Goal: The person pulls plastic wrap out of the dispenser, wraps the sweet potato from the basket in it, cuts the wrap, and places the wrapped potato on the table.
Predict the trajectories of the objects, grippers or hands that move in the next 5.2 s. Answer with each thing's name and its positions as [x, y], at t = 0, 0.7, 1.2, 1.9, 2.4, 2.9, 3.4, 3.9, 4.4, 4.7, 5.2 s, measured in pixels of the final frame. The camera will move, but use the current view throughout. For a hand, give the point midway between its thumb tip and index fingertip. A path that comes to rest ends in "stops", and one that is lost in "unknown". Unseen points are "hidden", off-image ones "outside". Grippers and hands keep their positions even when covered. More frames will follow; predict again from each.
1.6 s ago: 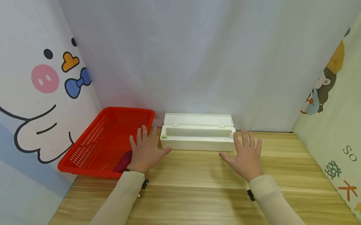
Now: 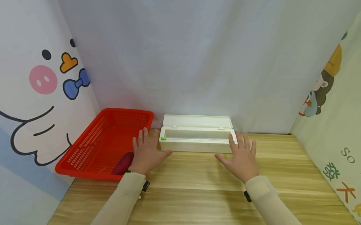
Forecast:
left hand: [163, 138] [165, 138] [165, 135] [179, 136] [180, 137] [182, 133] [185, 134] [187, 134] [185, 133] [182, 132] [176, 133]
right hand: [218, 143] [224, 148] [227, 149] [229, 150] [228, 150] [220, 143] [201, 136] [196, 135] [218, 136] stops

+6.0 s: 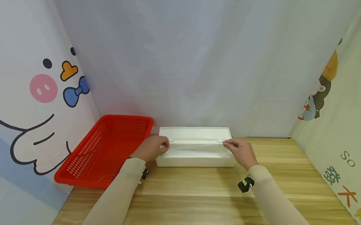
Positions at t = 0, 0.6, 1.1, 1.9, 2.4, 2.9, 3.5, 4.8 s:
clear plastic wrap sheet: [196, 147] [198, 142] [198, 139] [197, 139] [198, 138] [197, 137] [197, 134] [197, 129]
left hand: [167, 147] [168, 134] [167, 130] [166, 127] [166, 126] [165, 124] [165, 120] [165, 111]
right hand: [219, 142] [223, 136] [223, 132] [222, 129] [223, 127] [222, 125] [224, 122] [225, 113]

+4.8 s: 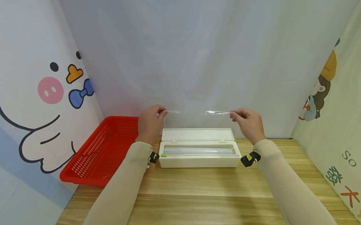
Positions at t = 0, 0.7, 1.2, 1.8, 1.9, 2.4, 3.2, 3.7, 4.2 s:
left hand: [166, 112] [166, 108] [166, 106] [165, 105] stops
right hand: [225, 113] [226, 109] [227, 108] [227, 107] [227, 107] [228, 106] [230, 102] [231, 101] [234, 104]

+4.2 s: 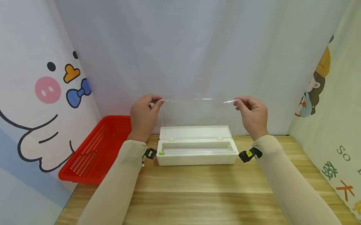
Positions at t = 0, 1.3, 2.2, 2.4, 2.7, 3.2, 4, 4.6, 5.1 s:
clear plastic wrap sheet: [197, 122] [198, 189] [196, 190] [197, 187] [197, 187] [197, 187] [196, 182] stops
left hand: [162, 101] [160, 209] [163, 215] [162, 190] [155, 161] [157, 154] [169, 161] [175, 160] [171, 164]
right hand: [230, 101] [232, 199] [226, 178] [232, 162] [234, 154] [231, 155] [226, 170] [224, 170] [224, 173]

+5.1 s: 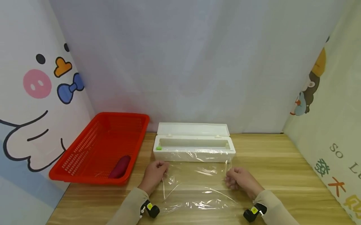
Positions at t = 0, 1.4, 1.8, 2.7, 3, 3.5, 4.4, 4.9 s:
clear plastic wrap sheet: [196, 181] [195, 186] [195, 189] [195, 186] [195, 186] [195, 186] [192, 182] [192, 183]
left hand: [168, 162] [156, 201] [155, 205] [152, 186] [152, 157] [155, 152] [126, 146] [123, 158]
right hand: [221, 171] [227, 207] [228, 213] [234, 183] [230, 160] [225, 158] [218, 194] [221, 200]

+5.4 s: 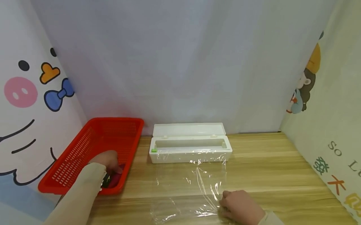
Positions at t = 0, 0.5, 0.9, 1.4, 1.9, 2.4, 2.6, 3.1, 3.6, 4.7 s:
purple sweet potato: [116, 176] [115, 176] [115, 177] [116, 176] [111, 150] [113, 142] [124, 146] [136, 150] [149, 156] [189, 174]
left hand: [120, 168] [121, 168] [120, 169] [121, 168] [117, 145] [118, 139] [126, 143] [137, 147] [151, 154] [190, 170]

